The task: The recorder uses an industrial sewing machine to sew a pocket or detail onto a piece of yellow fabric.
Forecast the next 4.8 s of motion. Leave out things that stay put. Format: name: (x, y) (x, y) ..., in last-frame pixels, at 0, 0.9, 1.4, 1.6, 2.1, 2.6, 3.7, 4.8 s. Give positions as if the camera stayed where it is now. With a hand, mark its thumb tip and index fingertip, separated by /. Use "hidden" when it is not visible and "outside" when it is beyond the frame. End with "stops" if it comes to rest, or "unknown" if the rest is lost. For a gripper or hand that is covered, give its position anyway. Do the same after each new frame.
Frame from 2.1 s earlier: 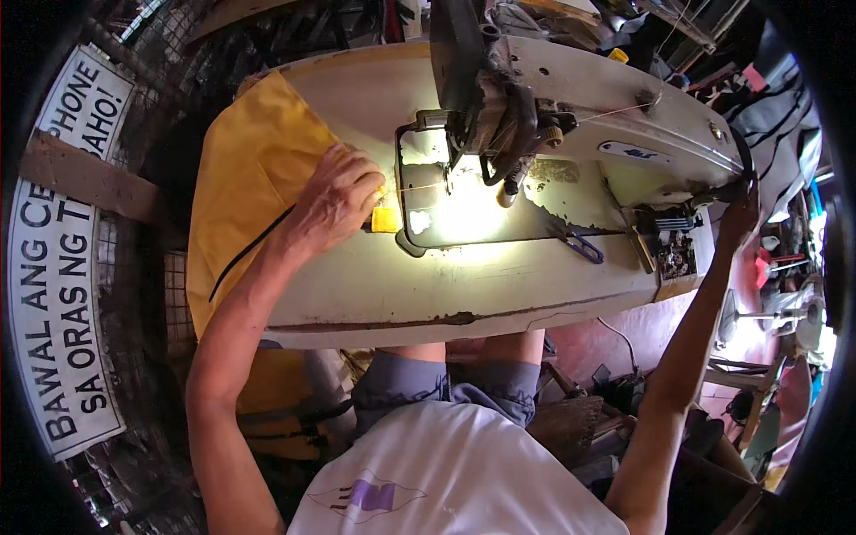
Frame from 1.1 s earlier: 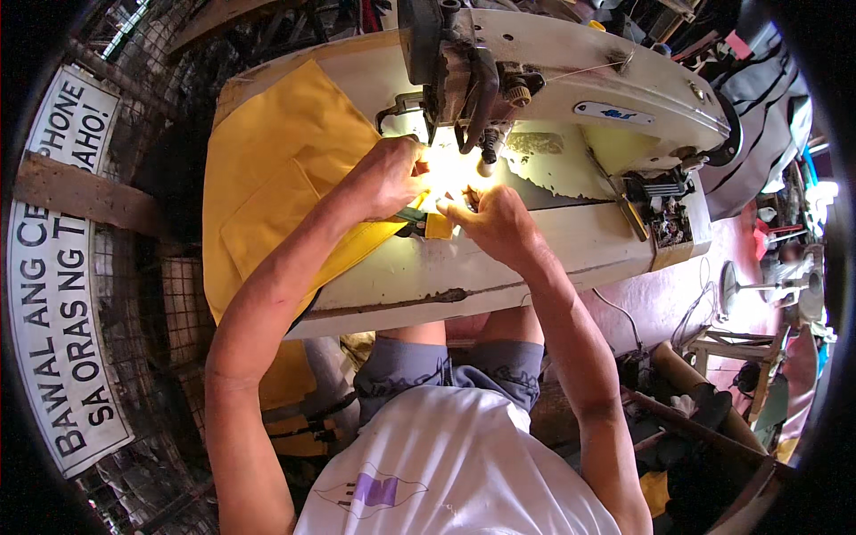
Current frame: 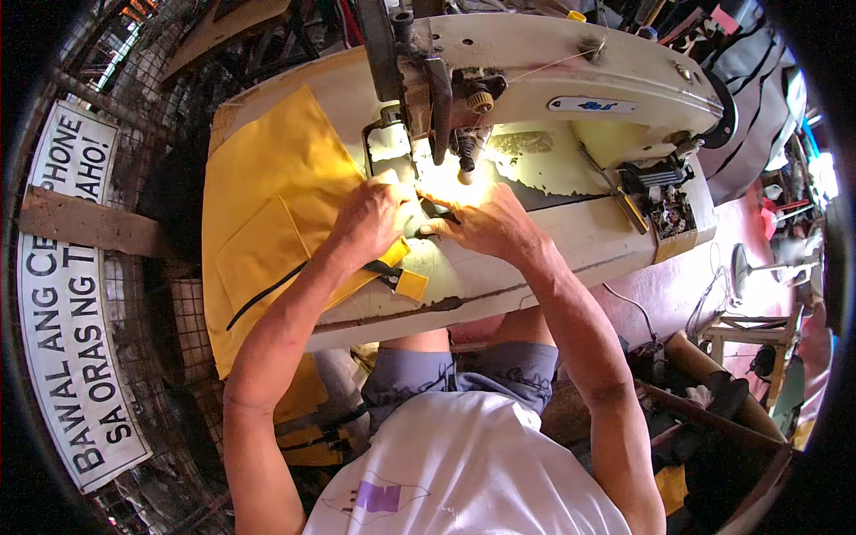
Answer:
yellow fabric bag with pocket and black zipper: (284, 214) (276, 220) (276, 220) (276, 220) (276, 220) (275, 242) (263, 258) (277, 240)
dark metal thread snips: (440, 210) hidden hidden hidden hidden (393, 292) hidden (562, 203)
left hand: (412, 206)/(404, 203) (409, 148)/(410, 137) (409, 129)/(408, 125) (396, 103)/(394, 102) (202, 208)/(205, 192) (208, 359)/(229, 353) (247, 384)/(256, 380) (305, 315)/(295, 295)
right hand: (434, 227)/(422, 188) (730, 106)/(731, 117) (722, 86)/(717, 71) (716, 83)/(716, 77) (639, 180)/(640, 160) (398, 285)/(377, 263) (248, 381)/(235, 375) (558, 202)/(563, 182)

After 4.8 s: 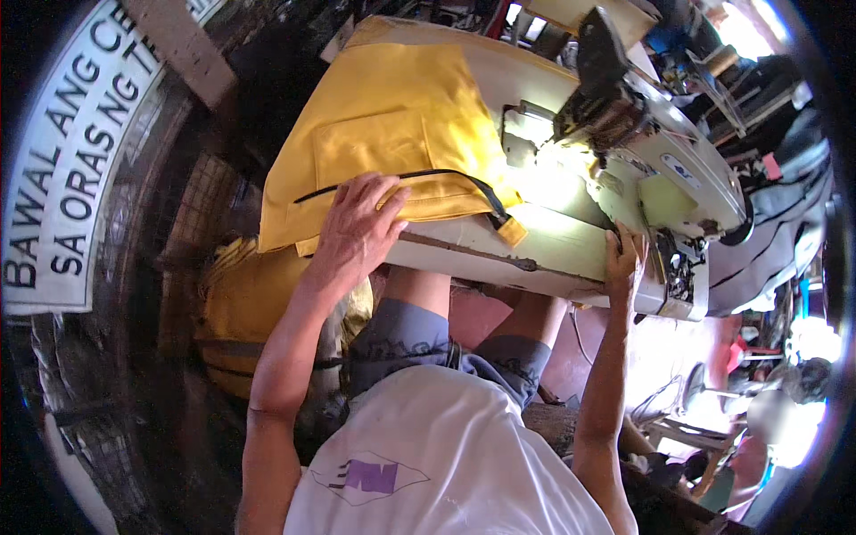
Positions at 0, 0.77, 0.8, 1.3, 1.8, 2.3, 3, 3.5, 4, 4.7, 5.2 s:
yellow fabric bag with pocket and black zipper: (381, 147) (404, 142) (405, 142) (405, 140) (390, 138) (389, 171) (403, 179) stops
dark metal thread snips: (615, 235) (613, 235) (614, 237) (625, 244) (625, 244) (625, 244) (625, 244) (625, 244) (625, 244) (618, 240) (562, 240)
left hand: (400, 216)/(405, 193) (412, 210)/(417, 193) (415, 216)/(421, 197) (452, 202)/(455, 191) (455, 194)/(449, 186) (471, 181)/(479, 171) (502, 225)/(496, 216) (493, 219)/(491, 210) (497, 218)/(513, 200) (510, 206)/(508, 199) (517, 197)/(513, 192)
right hand: (612, 234)/(620, 222) (612, 236)/(619, 226) (611, 237)/(619, 227) (558, 269)/(566, 251) (459, 262)/(469, 217) (504, 261)/(509, 241) (507, 258)/(515, 246) (528, 243)/(535, 230) (528, 254)/(529, 251) (602, 244)/(617, 234) (564, 269)/(571, 244)

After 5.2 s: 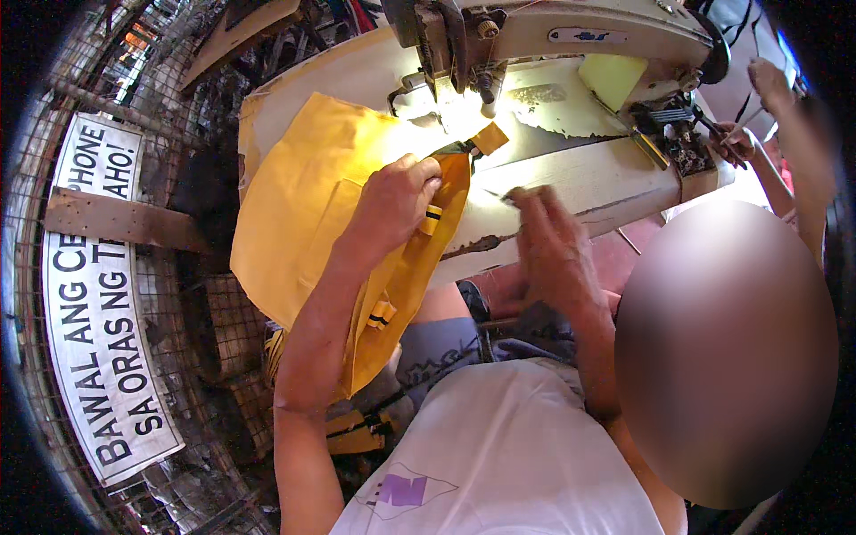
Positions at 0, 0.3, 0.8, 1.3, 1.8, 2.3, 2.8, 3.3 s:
yellow fabric bag with pocket and black zipper: (341, 227) (340, 229) (337, 229) (344, 246) (349, 244) (295, 242) (273, 272) (206, 392)
dark metal thread snips: (506, 199) (460, 206) (458, 198) (577, 153) stops
left hand: (438, 183)/(433, 179) (448, 175)/(443, 171) (449, 173)/(448, 166) (441, 191)/(455, 175) (342, 359)/(336, 344) (305, 333)/(305, 292) (261, 319)/(242, 306) (190, 406)/(176, 391)
right hand: (529, 224)/(520, 196) (485, 230)/(481, 208) (480, 221)/(481, 201) (583, 167)/(585, 143) (484, 188)/(475, 155) (442, 302)/(413, 283) (487, 167)/(480, 152) (487, 170)/(483, 157)

